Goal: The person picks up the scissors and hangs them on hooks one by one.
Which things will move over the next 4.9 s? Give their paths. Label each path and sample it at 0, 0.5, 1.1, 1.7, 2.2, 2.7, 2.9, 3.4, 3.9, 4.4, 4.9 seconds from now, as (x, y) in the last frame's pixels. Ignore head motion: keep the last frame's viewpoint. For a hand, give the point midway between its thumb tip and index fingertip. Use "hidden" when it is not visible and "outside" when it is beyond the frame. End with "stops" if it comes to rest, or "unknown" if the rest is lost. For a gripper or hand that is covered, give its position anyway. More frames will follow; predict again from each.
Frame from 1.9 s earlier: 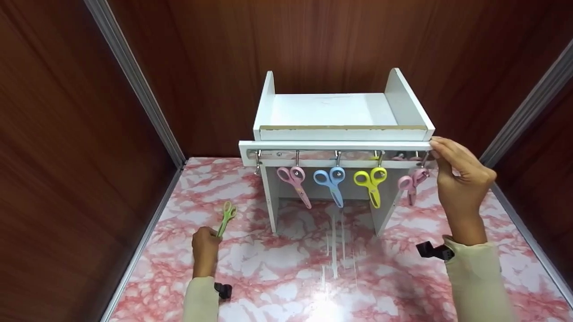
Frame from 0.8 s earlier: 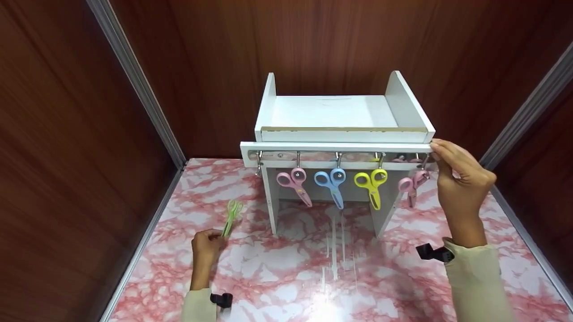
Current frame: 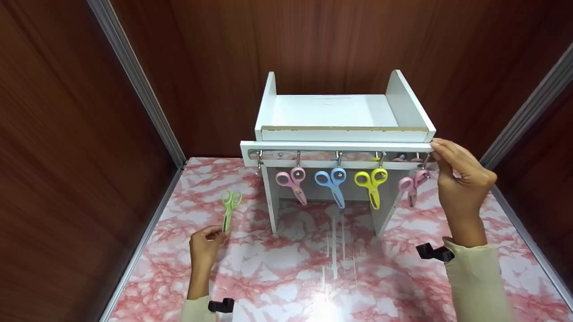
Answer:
green scissors: (229, 208) (230, 209) (230, 207) (230, 205) (232, 201) (238, 196) (241, 194) (246, 188) (249, 188) stops
left hand: (232, 226) (233, 229) (235, 230) (236, 229) (239, 227) (244, 223) (247, 221) (251, 214) (254, 212) (256, 213) (262, 213)

